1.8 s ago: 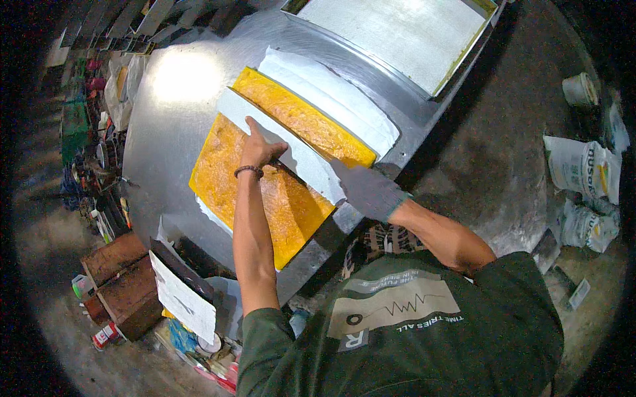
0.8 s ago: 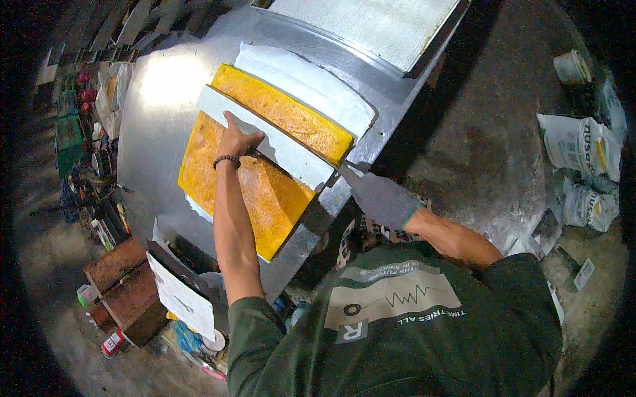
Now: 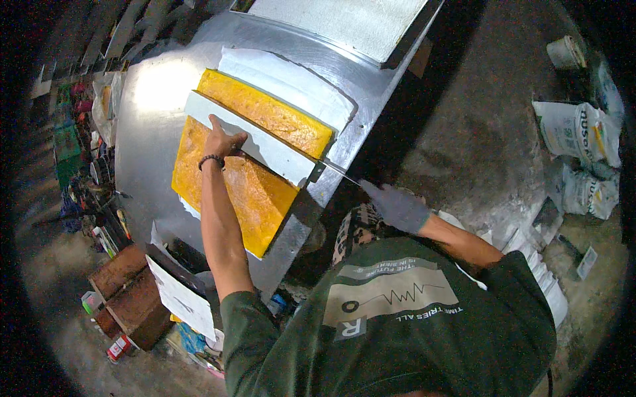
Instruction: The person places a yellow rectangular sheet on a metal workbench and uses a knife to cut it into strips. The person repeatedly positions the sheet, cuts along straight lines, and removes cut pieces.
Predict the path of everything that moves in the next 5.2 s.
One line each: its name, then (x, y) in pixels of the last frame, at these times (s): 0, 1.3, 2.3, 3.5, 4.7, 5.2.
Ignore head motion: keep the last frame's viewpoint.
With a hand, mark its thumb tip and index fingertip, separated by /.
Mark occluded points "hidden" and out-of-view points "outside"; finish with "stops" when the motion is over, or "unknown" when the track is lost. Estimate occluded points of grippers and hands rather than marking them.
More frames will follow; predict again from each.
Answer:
yellow square cake slab: (246, 165) (246, 165) (251, 162) (240, 146) (248, 144) (248, 144)
white straightedge cutting guide: (250, 139) (245, 137) (245, 137) (263, 158) (260, 159) (265, 156)
long knife with black handle: (346, 177) (352, 93) (319, 63) (307, 107) (239, 66) (323, 77)
white liner sheet: (294, 85) (294, 85) (278, 85) (317, 199) (323, 188) (323, 188)
left hand: (246, 134)/(213, 120) (294, 296)/(279, 297) (219, 211)/(223, 211) (257, 169)/(243, 150) (285, 190)/(262, 168) (281, 188)/(261, 163)
right hand: (380, 205)/(368, 182) (365, 124)/(369, 113) (336, 111)/(348, 97) (334, 165)/(337, 147) (256, 83)/(264, 84) (334, 107)/(337, 88)

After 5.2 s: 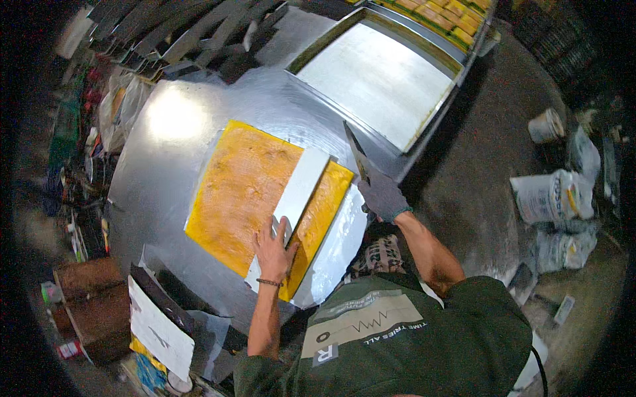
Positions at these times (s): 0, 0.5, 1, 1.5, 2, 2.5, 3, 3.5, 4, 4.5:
white straightedge cutting guide: (290, 213) (286, 214) (250, 235) (234, 335) (231, 338) (219, 318) (220, 306) (226, 255) (230, 251) (230, 251)
long knife with black handle: (357, 155) (433, 234) (350, 202) (270, 295) (245, 210) (270, 174) (351, 148) (354, 183) (301, 259) (252, 234)
left hand: (296, 245)/(283, 219) (294, 236)/(279, 209) (263, 243)/(232, 228) (246, 333)/(219, 336) (255, 339)/(225, 342) (239, 324)/(209, 318) (236, 310)/(206, 303) (234, 245)/(209, 243) (248, 270)/(250, 263) (259, 362)/(258, 365)
right hand: (363, 182)/(364, 166) (416, 263)/(418, 261) (352, 249)/(356, 239) (309, 292)/(302, 294) (274, 245)/(275, 237) (288, 196)/(290, 192) (356, 192)/(357, 171) (370, 225)/(374, 201) (346, 271)/(330, 256) (288, 260)/(285, 252)

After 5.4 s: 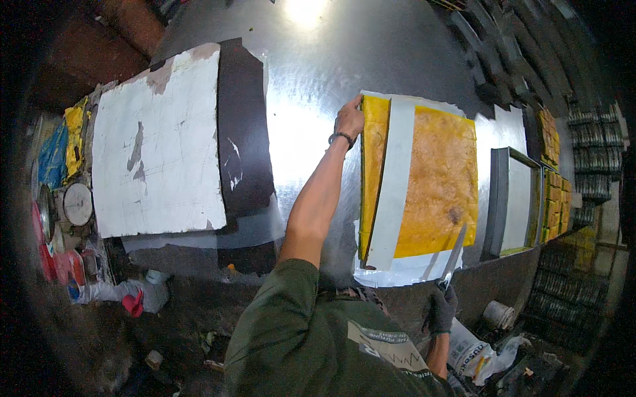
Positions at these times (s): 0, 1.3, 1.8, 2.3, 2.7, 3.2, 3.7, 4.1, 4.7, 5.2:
white straightedge cutting guide: (393, 184) (393, 188) (390, 185) (380, 177) stops
long knife with black handle: (453, 258) (436, 251) (412, 233) (418, 224) stops
left hand: (365, 108)/(360, 95) (402, 156)/(389, 126) (399, 189)/(396, 147) (397, 180)/(383, 143) (398, 182)/(383, 145) (392, 176)/(381, 142) (397, 184)/(383, 141) (396, 185)/(383, 140) (396, 184)/(382, 140) (385, 176)/(380, 139)
right hand: (436, 290)/(437, 285) (412, 280)/(412, 279) (380, 267)/(385, 264) (382, 257)/(387, 256) (384, 260)/(390, 258) (385, 258)/(386, 258) (386, 257)/(385, 257) (385, 257)/(386, 257) (384, 259)/(385, 259) (390, 257)/(397, 257)

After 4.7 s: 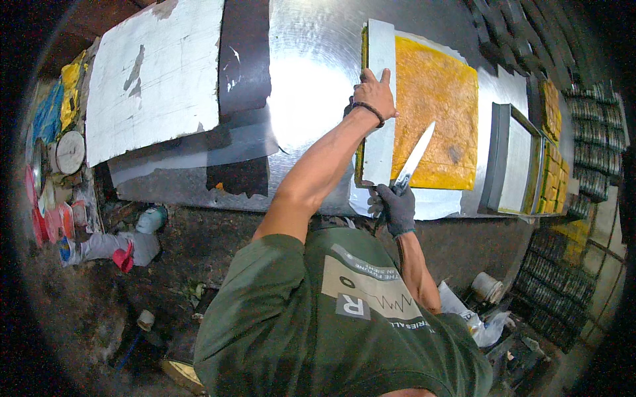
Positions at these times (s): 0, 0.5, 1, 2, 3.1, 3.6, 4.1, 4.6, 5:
white straightedge cutting guide: (380, 102) (379, 103) (371, 103) (365, 103) (362, 103) (358, 103) (354, 102) stops
long knife with black handle: (413, 158) (417, 157) (418, 98) (394, 54) (392, 64) (393, 71) (397, 81) (393, 116) (390, 142)
left hand: (395, 114)/(383, 70) (385, 108)/(381, 71) (386, 114)/(374, 70) (367, 126)/(369, 71) (364, 123)/(368, 69) (358, 119)/(366, 67) (354, 119)/(362, 64) (355, 115)/(364, 63) (355, 113)/(362, 61)
right hand: (381, 188)/(382, 188) (388, 187)/(394, 189) (414, 143)/(418, 128) (388, 74)/(390, 75) (387, 91)/(387, 91) (382, 104)/(387, 101) (388, 113)/(389, 111) (388, 141)/(388, 139) (385, 160)/(387, 154)

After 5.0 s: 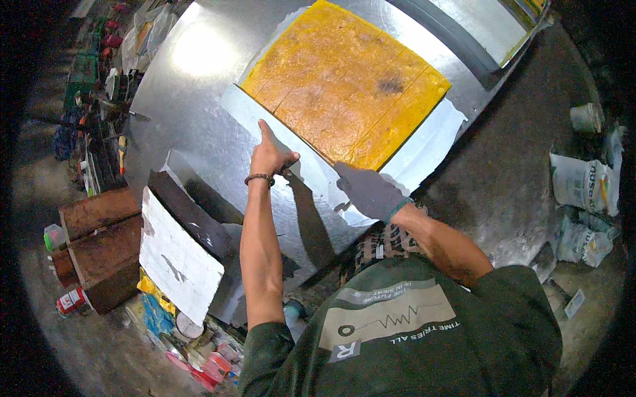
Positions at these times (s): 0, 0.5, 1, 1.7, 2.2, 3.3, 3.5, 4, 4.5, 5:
white straightedge cutting guide: (282, 152) (283, 154) (281, 151) (281, 150) (281, 149) (304, 132) (310, 122) stops
long knife with black handle: (324, 157) (323, 158) (353, 184) (366, 196) (378, 211) (372, 129) (378, 120) stops
left hand: (295, 157)/(255, 123) (290, 156)/(252, 119) (292, 156)/(251, 126) (288, 154)/(251, 122) (290, 152)/(251, 121) (316, 119)/(269, 109) (325, 107)/(279, 98) stops
right hand: (333, 175)/(334, 165) (346, 188)/(346, 180) (365, 207)/(362, 195) (378, 219)/(374, 199) (403, 241)/(398, 224) (368, 188)/(374, 180) (377, 177)/(382, 171) (378, 172)/(386, 166) stops

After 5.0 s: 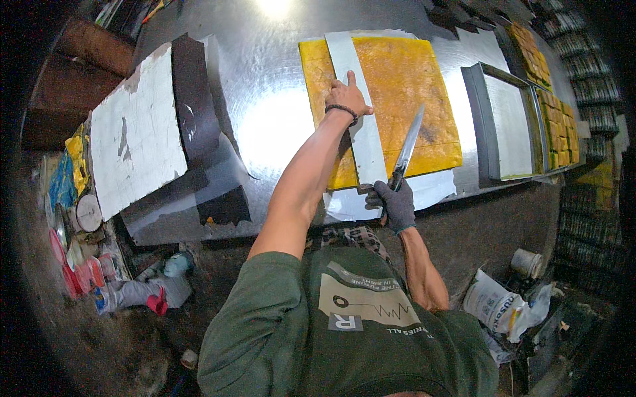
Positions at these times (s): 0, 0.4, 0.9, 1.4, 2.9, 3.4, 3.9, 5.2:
white straightedge cutting guide: (359, 109) (359, 109) (354, 111) (348, 112) (342, 113) (337, 112) stops
long knife with black handle: (407, 147) (404, 147) (385, 84) (356, 48) (359, 72) (360, 71) (365, 95) (376, 129)
left hand: (373, 112)/(347, 72) (369, 114)/(347, 73) (361, 119)/(344, 75) (350, 128)/(341, 76) (340, 120)/(338, 76) (331, 114)/(335, 75) (337, 122)/(335, 72) (337, 121)/(330, 71)
right hand: (379, 183)/(386, 183) (378, 183)/(383, 184) (390, 128)/(396, 109) (353, 77)/(363, 70) (359, 100)/(364, 94) (362, 108)/(366, 101) (367, 130)/(370, 123) (376, 171)/(377, 161)

